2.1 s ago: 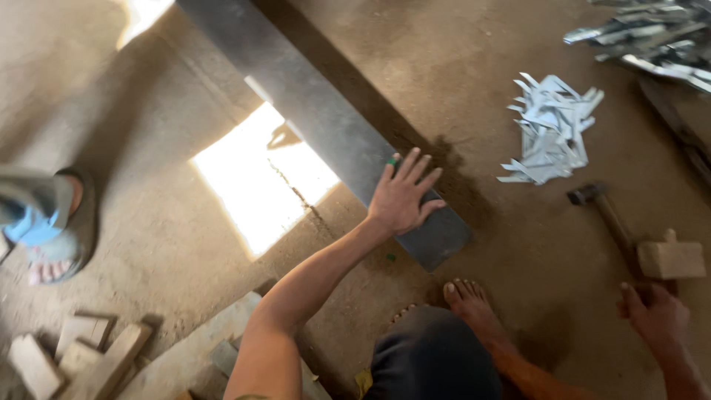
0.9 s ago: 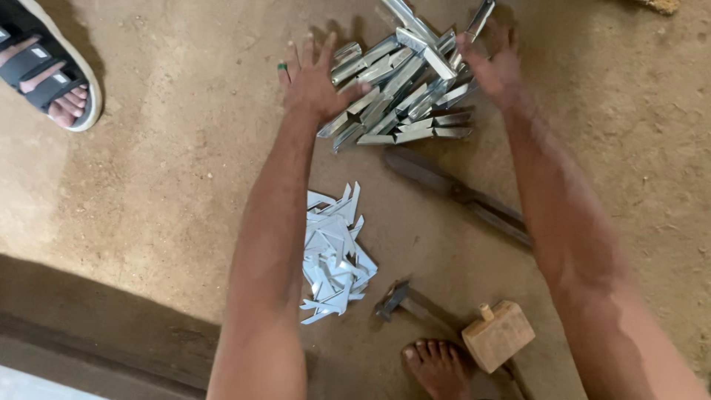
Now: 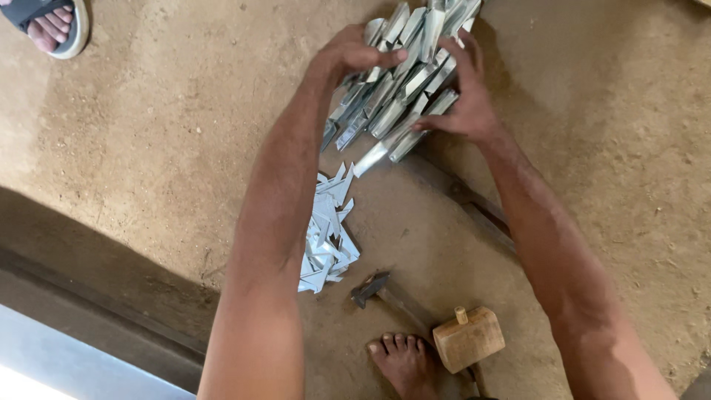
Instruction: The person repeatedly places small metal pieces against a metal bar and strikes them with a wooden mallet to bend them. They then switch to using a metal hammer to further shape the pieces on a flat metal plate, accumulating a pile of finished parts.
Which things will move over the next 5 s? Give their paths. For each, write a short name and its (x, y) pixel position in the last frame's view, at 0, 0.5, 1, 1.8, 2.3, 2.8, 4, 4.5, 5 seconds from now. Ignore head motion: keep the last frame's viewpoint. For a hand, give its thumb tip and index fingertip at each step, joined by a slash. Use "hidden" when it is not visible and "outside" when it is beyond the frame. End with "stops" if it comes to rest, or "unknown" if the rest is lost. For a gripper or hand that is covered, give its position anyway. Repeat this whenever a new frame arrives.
bunch of shiny folded metal strips: (400, 83) (385, 103) (135, 335) outside stops
folded shiny metal strip: hidden hidden hidden (320, 304) (347, 275) (351, 278) hidden hidden hidden
left hand: (423, 55)/(396, 14) (406, 65)/(382, 31) (91, 331)/(66, 298) outside (382, 231)/(358, 197) (366, 293)/(349, 269) unknown
right hand: (394, 130)/(424, 22) (372, 96)/(394, 47) (145, 358)/(92, 333) (247, 399)/outside unknown

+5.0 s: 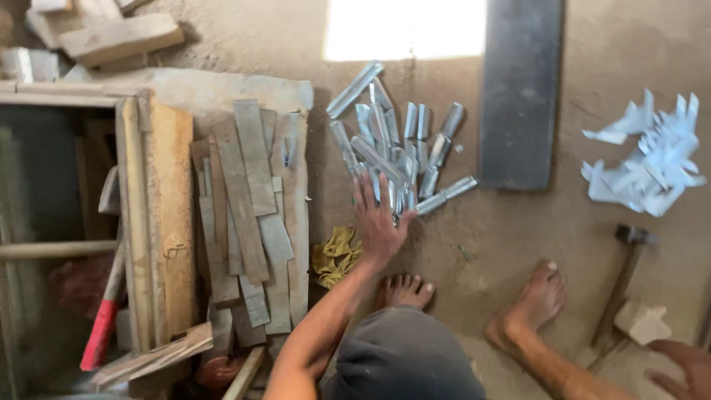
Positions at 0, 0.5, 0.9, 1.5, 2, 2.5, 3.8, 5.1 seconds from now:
metal hammer: (622, 276) (622, 276) (627, 257) (620, 276) (608, 311) stops
notched shiny metal strip: (447, 194) (447, 194) (447, 194) (424, 192) (442, 202) (478, 215) (463, 212) (444, 210)
left hand: (420, 214)/(380, 174) (426, 230)/(442, 196) (394, 184)/(414, 163) (406, 201)/(417, 184) (387, 186)/(379, 151) (466, 188)/(482, 184) (466, 187)/(474, 190) (442, 213)/(435, 179)
right hand: (616, 357)/(636, 324) (610, 312)/(642, 316) (433, 256)/(442, 238) (476, 254)/(487, 216) (449, 219)/(458, 200) (487, 240)/(499, 225) (472, 241)/(484, 230) (510, 231)/(516, 193)

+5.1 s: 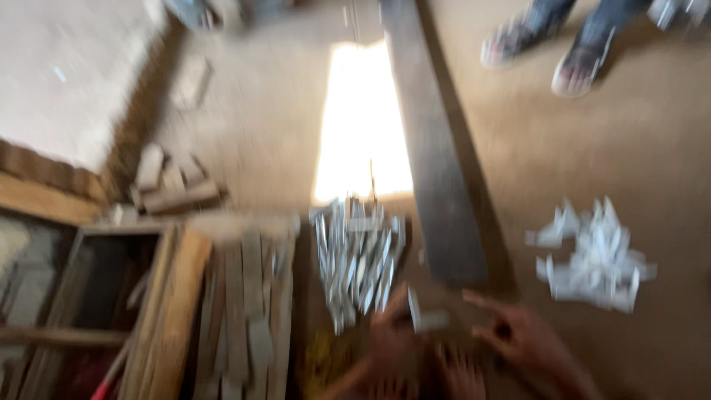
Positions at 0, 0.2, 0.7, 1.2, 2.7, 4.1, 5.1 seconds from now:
metal hammer: (482, 345) (482, 345) (522, 373) (497, 341) (439, 282) (460, 246) (440, 225)
notched shiny metal strip: (420, 318) (429, 310) (439, 289) (440, 289) (443, 287) (454, 290) (445, 268)
left hand: (416, 320)/(405, 287) (435, 327)/(414, 282) (437, 296)/(427, 255) (440, 303)/(430, 252) (440, 298)/(432, 254) (466, 318)/(458, 273) (450, 307)/(440, 229)
right hand: (479, 331)/(475, 294) (494, 342)/(508, 292) outside outside/(536, 382) (480, 354)/(476, 325) (528, 335)/(526, 292) (497, 311)/(500, 277)

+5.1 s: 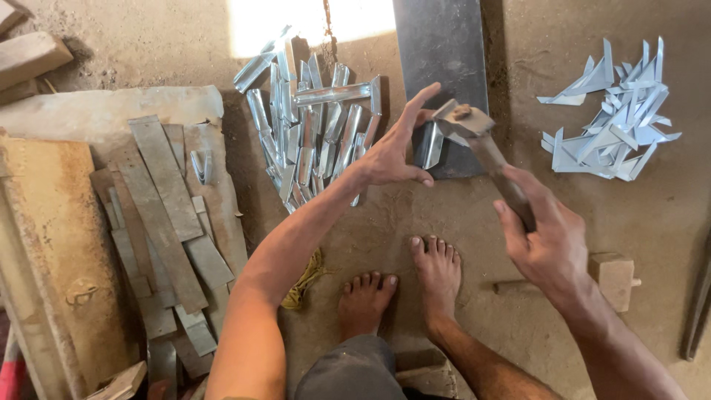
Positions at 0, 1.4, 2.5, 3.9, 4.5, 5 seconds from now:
metal hammer: (494, 164) (517, 197) (484, 144) (464, 204) (476, 219) (450, 215)
notched shiny metal strip: (432, 144) (440, 143) (435, 141) (412, 169) (410, 162) (416, 169)
left hand: (435, 192)/(431, 86) (448, 125)/(430, 100) (427, 190)/(434, 88) (431, 190)/(411, 140) (427, 195)/(416, 153) (433, 194)/(417, 141)
right hand: (498, 205)/(511, 164) (520, 219)/(535, 199) (493, 196)/(500, 153) (479, 237)/(475, 206) (495, 265)/(496, 229) (475, 247)/(468, 217)

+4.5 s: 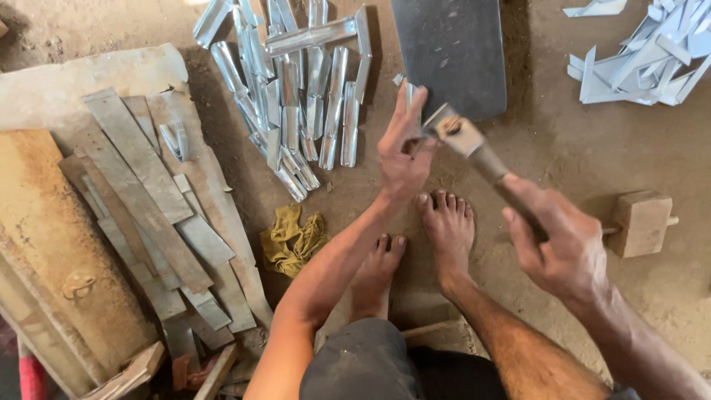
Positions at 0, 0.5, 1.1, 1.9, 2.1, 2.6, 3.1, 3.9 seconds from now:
metal hammer: (489, 167) (459, 166) (495, 206) (472, 217) (472, 217) hidden hidden (473, 211)
notched shiny metal strip: (412, 106) (419, 114) (370, 152) (583, 36) stops
notched shiny metal strip: hidden hidden hidden (284, 148) (257, 172) (429, 167) (444, 168) (428, 128)
left hand: (432, 144)/(417, 95) (438, 142)/(416, 80) (347, 140)/(371, 123) (291, 145)/(250, 131) (274, 157)/(260, 157) (419, 150)/(435, 125) (463, 166)/(461, 143) (423, 141)/(400, 82)
right hand: (511, 217)/(513, 177) (489, 199)/(479, 167) (500, 236)/(509, 214) (447, 203)/(453, 199) (520, 205)/(527, 201) (431, 192)/(448, 172) (436, 196)/(445, 194) (487, 244)/(500, 224)

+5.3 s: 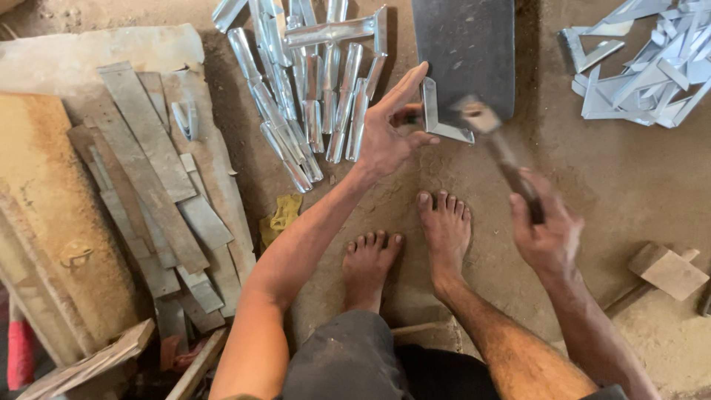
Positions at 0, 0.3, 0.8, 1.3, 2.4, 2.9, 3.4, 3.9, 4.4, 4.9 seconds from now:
long dark metal bar: (464, 61) (464, 61) outside outside outside outside outside outside outside (434, 5)
metal hammer: (505, 158) (561, 229) (554, 217) stops
notched shiny metal strip: (437, 122) (355, 148) (282, 160) (282, 160) (282, 160) (282, 160) (282, 160) (282, 160) (282, 160) (290, 163)
left hand: (439, 143)/(428, 64) (358, 158)/(351, 91) (448, 45)/(440, 49) (380, 77)/(381, 68) (526, 108)/(517, 101) (386, 133)/(384, 125) (468, 49)/(461, 41) (436, 21)/(427, 29) (414, 71)/(404, 73) (270, 146)/(263, 141)
right hand: (515, 202)/(526, 180) (556, 244)/(572, 232) (479, 68)/(473, 73) (407, 98)/(405, 98) (563, 101)/(561, 98) (421, 156)/(420, 164) (499, 81)/(503, 85) (477, 39)/(471, 46) (461, 76)/(458, 83) (464, 71)/(465, 74)

